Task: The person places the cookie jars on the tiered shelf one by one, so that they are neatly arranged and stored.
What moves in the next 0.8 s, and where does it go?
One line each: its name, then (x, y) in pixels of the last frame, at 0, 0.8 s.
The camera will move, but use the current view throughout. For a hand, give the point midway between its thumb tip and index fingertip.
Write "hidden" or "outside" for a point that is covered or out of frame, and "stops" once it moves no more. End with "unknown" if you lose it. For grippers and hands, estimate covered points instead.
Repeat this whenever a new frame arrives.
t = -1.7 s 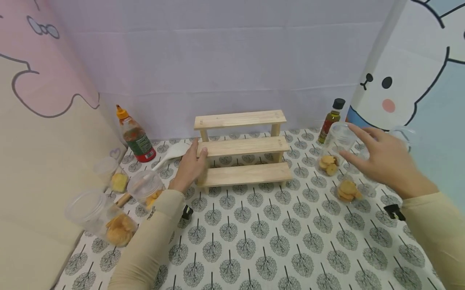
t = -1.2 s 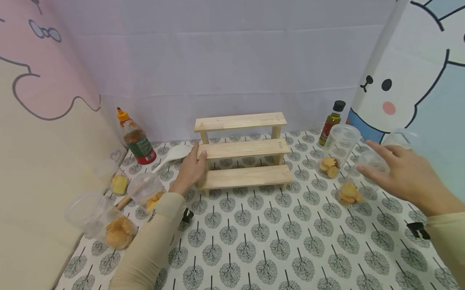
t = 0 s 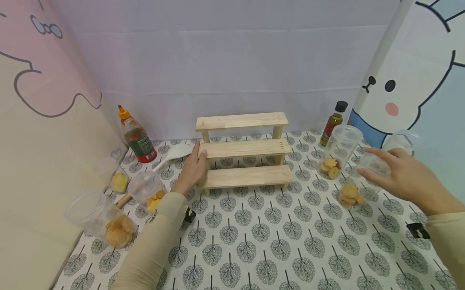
tall clear jar of round cookies: (363, 179) (320, 141)
right hand: (362, 160) (319, 121)

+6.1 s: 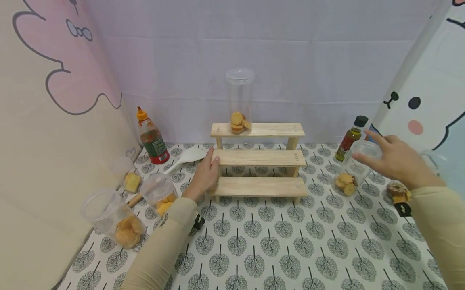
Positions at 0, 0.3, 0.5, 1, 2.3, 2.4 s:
tall clear jar of mixed cookies: (356, 169) (356, 169) (355, 169) (355, 169) (360, 158) (360, 153)
right hand: (360, 142) (359, 143) (357, 144) (353, 147) (359, 135) (360, 128)

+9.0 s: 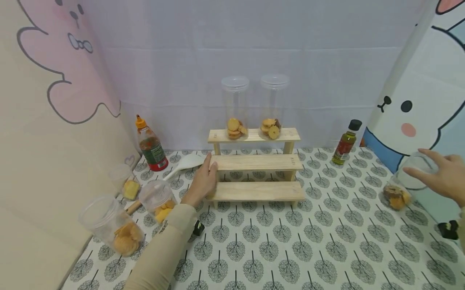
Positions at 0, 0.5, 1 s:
clear jar of chocolate and plain cookies: (408, 181) (404, 170) (377, 150)
right hand: (417, 155) (412, 146) (379, 126)

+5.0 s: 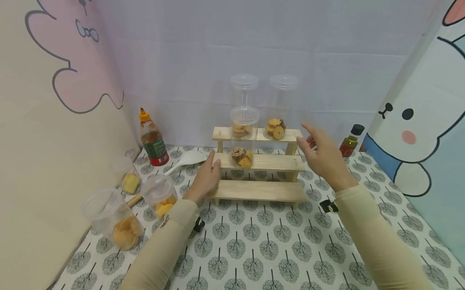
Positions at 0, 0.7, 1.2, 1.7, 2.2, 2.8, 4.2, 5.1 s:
left hand: (215, 153) (215, 153) (215, 153) (215, 153) (219, 155) (169, 168) (118, 202) (118, 205)
right hand: (297, 130) (303, 156) (298, 158) stops

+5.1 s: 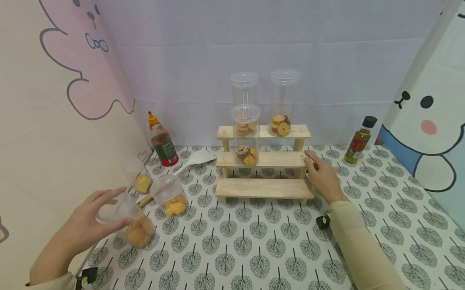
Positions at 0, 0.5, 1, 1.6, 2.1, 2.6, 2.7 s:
clear jar of golden cookies: (126, 219) (144, 224) (184, 204) (241, 170) (276, 156) (287, 144) (287, 142)
left hand: (127, 204) (146, 209) (185, 189) (245, 158) (284, 141) (297, 127) (298, 125)

